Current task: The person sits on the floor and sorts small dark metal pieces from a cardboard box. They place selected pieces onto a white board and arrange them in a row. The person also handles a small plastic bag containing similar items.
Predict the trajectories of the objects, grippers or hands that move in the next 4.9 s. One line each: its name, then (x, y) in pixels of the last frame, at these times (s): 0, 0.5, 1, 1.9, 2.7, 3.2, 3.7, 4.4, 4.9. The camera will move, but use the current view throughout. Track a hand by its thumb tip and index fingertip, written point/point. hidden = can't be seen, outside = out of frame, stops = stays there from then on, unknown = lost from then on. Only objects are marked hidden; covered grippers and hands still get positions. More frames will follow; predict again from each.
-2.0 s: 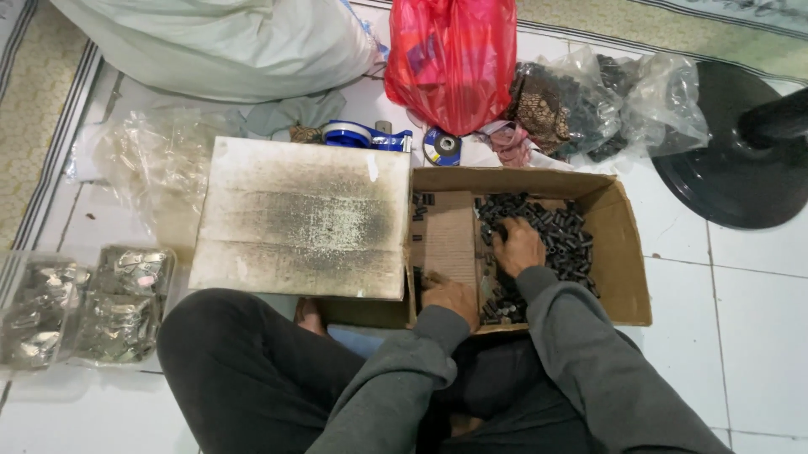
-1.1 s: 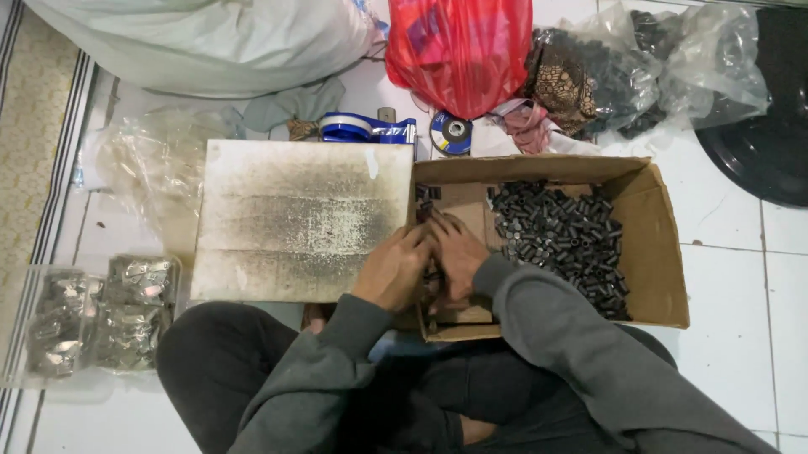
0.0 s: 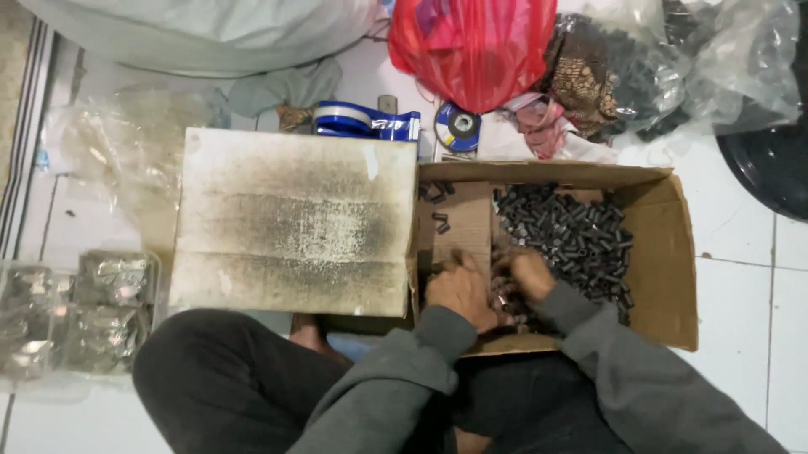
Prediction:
pile of small dark metal pieces: (566, 243) (566, 243) (566, 243) (559, 253) (552, 258) (525, 251) stops
left hand: (488, 311)/(464, 267) (468, 304)/(448, 255) (500, 322)/(469, 270) (475, 297)/(468, 278) (477, 303)/(470, 282) (475, 307)/(464, 312) (483, 321)/(473, 326) (482, 322)/(475, 324) (461, 273)/(458, 283)
right hand: (494, 261)/(504, 246) (466, 307)/(470, 303) (526, 279)/(534, 260) (526, 252)/(525, 240) (506, 240)/(521, 221) (516, 315)/(562, 265) (541, 282)/(549, 273) (491, 282)/(491, 273) (500, 264)/(503, 245)

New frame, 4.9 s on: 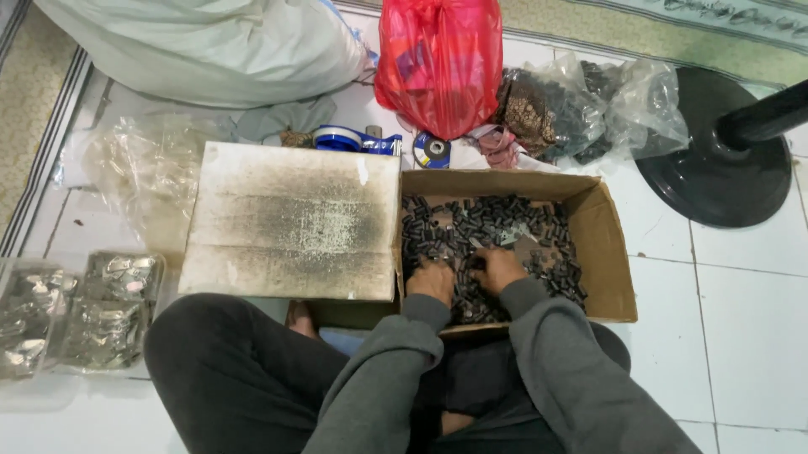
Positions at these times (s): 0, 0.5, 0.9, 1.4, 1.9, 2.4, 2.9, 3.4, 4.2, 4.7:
pile of small dark metal pieces: (490, 250) (490, 250) (490, 250) (489, 245) (471, 252) (463, 261) (435, 268) stops
left hand: (440, 278)/(437, 287) (436, 276)/(436, 276) (435, 256)/(431, 250) (436, 260)/(430, 257) (443, 262)/(438, 261) (446, 262)/(443, 257) (407, 286)/(405, 280) (414, 280)/(416, 272) (282, 207)/(264, 214) (315, 224)/(295, 218)
right hand: (473, 271)/(475, 255) (475, 276)/(481, 267) (479, 275)/(482, 267) (482, 259)/(496, 264) (452, 207)/(476, 203) (477, 268)/(490, 258) (483, 299)/(494, 287) (481, 292)/(488, 286) (481, 280)/(490, 272) (475, 253)/(478, 249)

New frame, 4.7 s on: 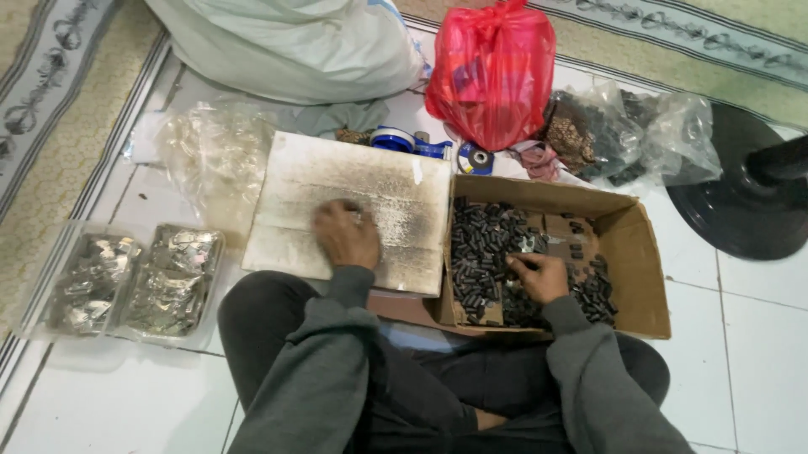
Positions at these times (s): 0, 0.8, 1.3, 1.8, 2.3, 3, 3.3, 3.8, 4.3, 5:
small dark metal piece: hidden (436, 216) (435, 219) (435, 220) (438, 224) (440, 225) (440, 228) (441, 233) (439, 236) (339, 172)
left hand: (369, 215)/(351, 208) (421, 210)/(420, 204) (430, 221)/(425, 210) (431, 222)/(425, 212) (433, 224)/(427, 215) (436, 227)/(431, 218) (437, 229)/(431, 220) (437, 231)/(433, 220) (439, 237)/(435, 227) (333, 182)/(305, 157)
right hand: (512, 257)/(514, 254) (442, 218)/(449, 210) (442, 218)/(451, 212) (439, 225)/(446, 217) (443, 228)/(447, 218) (443, 228)/(451, 221) (442, 233)/(449, 225) (445, 236)/(450, 220) (436, 243)/(445, 231) (342, 179)/(345, 157)

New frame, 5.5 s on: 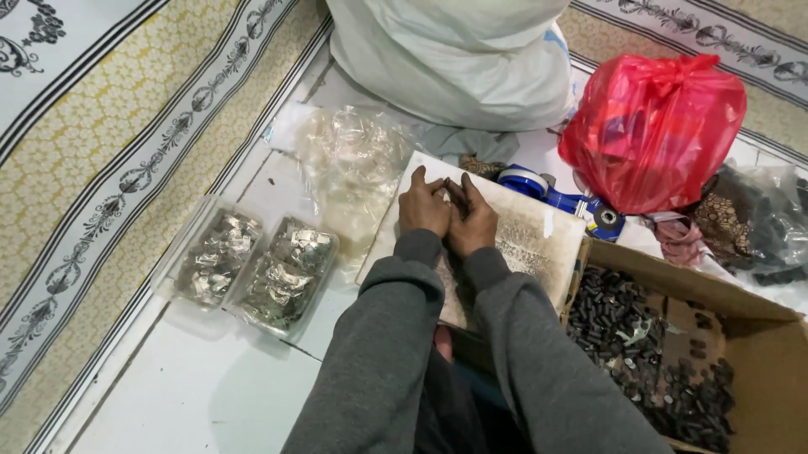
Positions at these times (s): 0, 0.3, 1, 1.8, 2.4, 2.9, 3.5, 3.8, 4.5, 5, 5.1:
small dark metal piece: hidden hidden hidden hidden hidden (635, 338) (639, 343) (630, 343) (616, 342) (600, 323) (592, 316)
left hand: (441, 197)/(420, 169) (430, 200)/(411, 175) (604, 361)/(607, 341) (593, 340)/(587, 344) (618, 336)/(607, 334) (638, 331)/(622, 321) (624, 338)/(614, 326) (619, 337)/(605, 323) (614, 338)/(598, 321) (594, 321)/(587, 308) (591, 313)/(577, 299)
right hand: (447, 205)/(462, 173) (450, 219)/(466, 181) (642, 355)/(643, 349) (602, 358)/(602, 351) (605, 370)/(604, 359) (637, 345)/(643, 336) (644, 343)/(650, 335) (633, 343)/(639, 336) (619, 342)/(615, 334) (602, 325)/(601, 310) (592, 317)/(594, 305)

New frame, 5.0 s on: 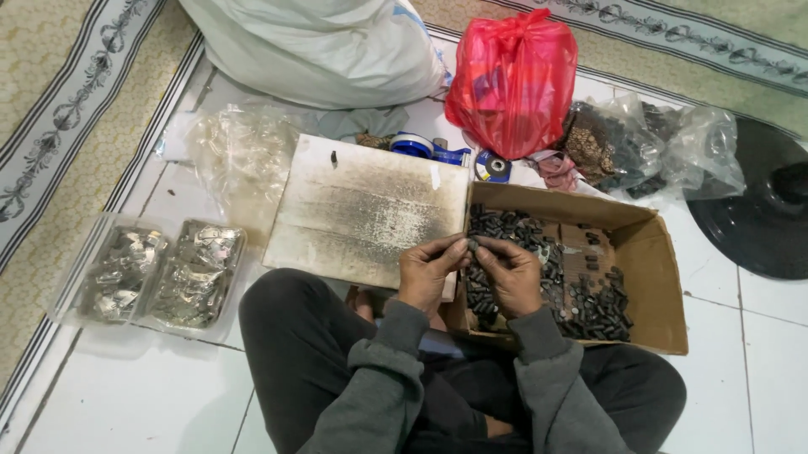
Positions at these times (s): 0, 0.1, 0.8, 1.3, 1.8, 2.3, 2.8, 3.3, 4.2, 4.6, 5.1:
small dark metal piece: (471, 243) (462, 238) (350, 170) (348, 163) stops
small dark metal piece: hidden hidden hidden hidden hidden hidden hidden (525, 253) (443, 225) (443, 232) (444, 244)
left hand: (465, 243)/(462, 235) (458, 235)/(450, 227) (349, 181)/(340, 177) (348, 184)/(339, 176) (468, 222)/(472, 215) (492, 267)/(488, 273) (492, 265)/(489, 269) (513, 243)/(506, 236) (435, 227)/(434, 219) (433, 231)/(436, 224) (436, 246)/(440, 239)
right hand: (479, 248)/(479, 236) (468, 242)/(470, 232) (364, 178)/(370, 151) (366, 182)/(374, 150) (532, 210)/(534, 198) (506, 280)/(505, 276) (503, 282)/(504, 275) (529, 251)/(530, 249) (451, 225)/(458, 216) (449, 234)/(451, 226) (450, 247)/(448, 238)

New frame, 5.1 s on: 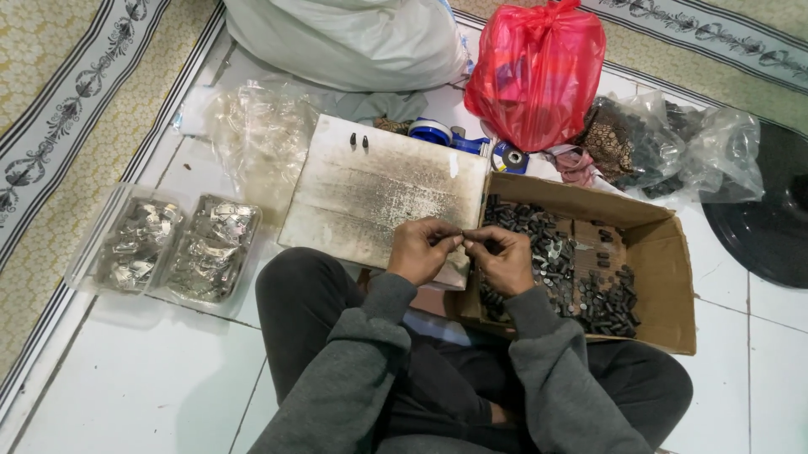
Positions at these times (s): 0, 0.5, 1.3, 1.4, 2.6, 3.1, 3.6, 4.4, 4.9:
small dark metal piece: (462, 236) (460, 230) (384, 160) (382, 155) stops
small dark metal piece: hidden hidden hidden hidden hidden hidden hidden (545, 249) (515, 241)
left hand: (455, 237)/(460, 230) (457, 232)/(456, 223) (378, 175)/(354, 159) (375, 169)/(353, 155) (487, 229)/(488, 213) (499, 253)/(497, 257) (487, 252)/(486, 261) (529, 241)/(523, 240) (494, 225)/(500, 217)
right hand: (467, 239)/(466, 230) (466, 235)/(465, 225) (397, 170)/(403, 150) (394, 167)/(401, 146) (541, 239)/(542, 230) (510, 269)/(506, 263) (504, 267)/(504, 267) (547, 253)/(549, 248) (522, 245)/(521, 239)

